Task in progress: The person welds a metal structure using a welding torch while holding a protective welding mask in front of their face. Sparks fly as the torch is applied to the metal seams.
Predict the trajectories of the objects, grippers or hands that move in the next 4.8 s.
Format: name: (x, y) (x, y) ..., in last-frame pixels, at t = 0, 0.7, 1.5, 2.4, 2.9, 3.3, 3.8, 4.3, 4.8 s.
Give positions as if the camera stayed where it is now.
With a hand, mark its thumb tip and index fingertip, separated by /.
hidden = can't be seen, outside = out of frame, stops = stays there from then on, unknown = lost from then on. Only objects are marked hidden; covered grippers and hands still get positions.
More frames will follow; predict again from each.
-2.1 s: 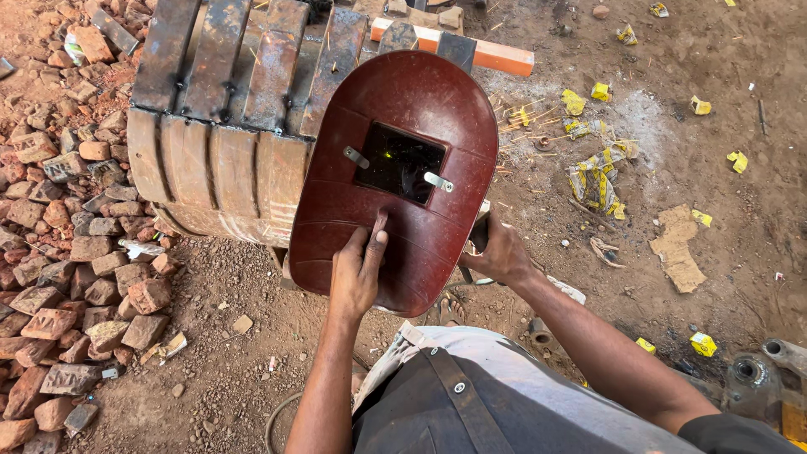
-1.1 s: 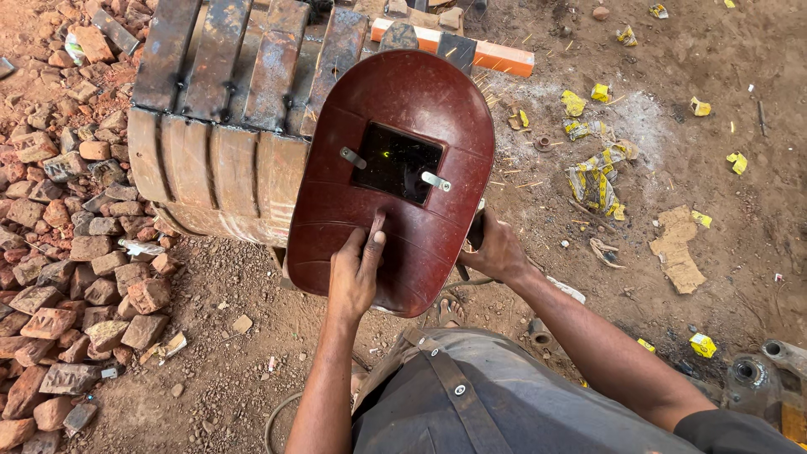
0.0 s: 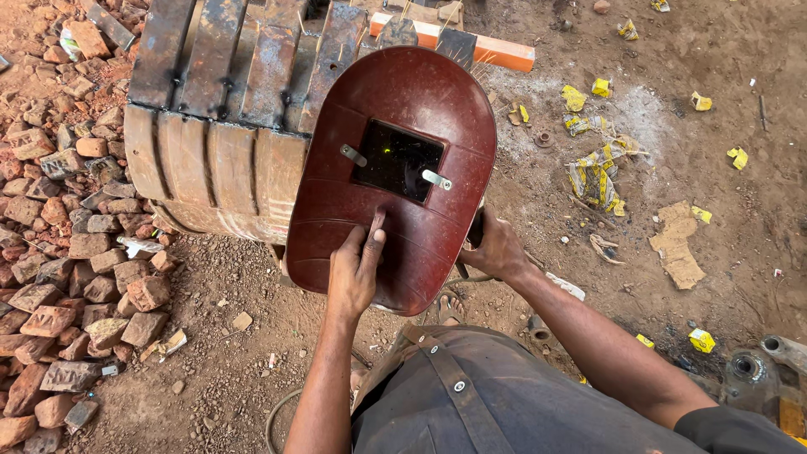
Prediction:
right hand: (450, 249)/(473, 218) (446, 248)/(470, 218) (444, 246)/(471, 208) (440, 245)/(468, 214) (443, 243)/(468, 199) (443, 244)/(469, 199) (442, 241)/(463, 201) stops

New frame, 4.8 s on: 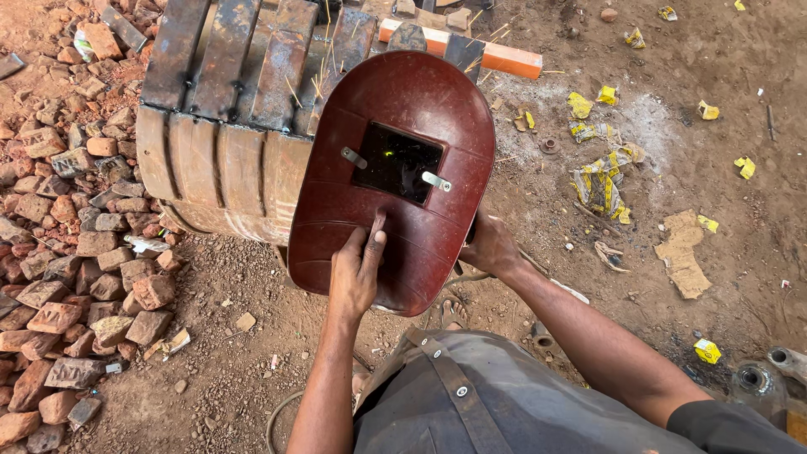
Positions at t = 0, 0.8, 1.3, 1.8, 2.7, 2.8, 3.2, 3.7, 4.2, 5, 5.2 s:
right hand: (443, 245)/(465, 199) (441, 243)/(460, 212) (440, 243)/(458, 212) (440, 239)/(458, 218) (440, 239)/(459, 211) (440, 239)/(459, 214) (440, 237)/(456, 219) (440, 240)/(458, 205) (439, 239)/(453, 220) (437, 236)/(451, 226) (438, 238)/(451, 230)

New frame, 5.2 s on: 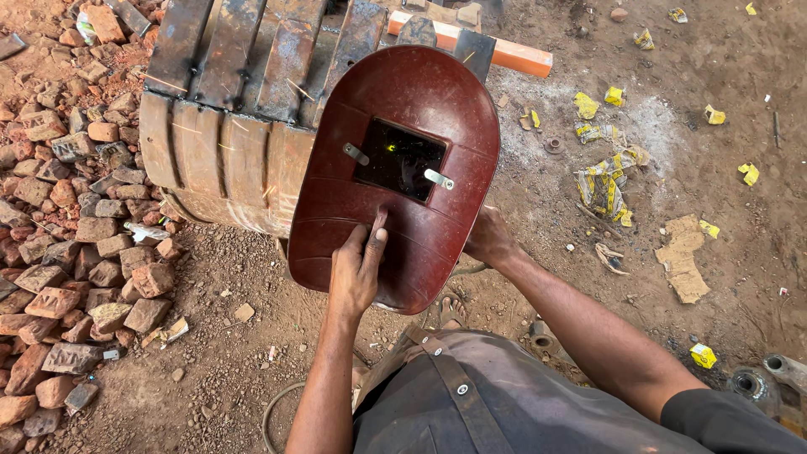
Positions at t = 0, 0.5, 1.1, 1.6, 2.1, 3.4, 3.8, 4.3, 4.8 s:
maroon handheld welding mask: (395, 178) (393, 179) (393, 179) (245, 255) (265, 256) (402, 143) (472, 180) (479, 191) (482, 190)
welding torch (electrode holder with rod): hidden hidden (478, 213) (582, 240) (579, 240) (545, 264) stops
left hand: (382, 228)/(380, 244) (381, 229)/(380, 241) (372, 228)/(370, 237) (271, 287)/(296, 292) (282, 291)/(305, 306) (400, 196)/(401, 216) (454, 221)/(435, 227) (461, 228)/(440, 242) (464, 226)/(443, 241)
right hand: (444, 231)/(457, 223) (445, 227)/(458, 223) (449, 225)/(471, 197) (565, 249)/(567, 234) (605, 234)/(559, 228) (547, 260)/(528, 260) (544, 257)/(525, 259) (547, 257)/(520, 256) (549, 253)/(520, 253)

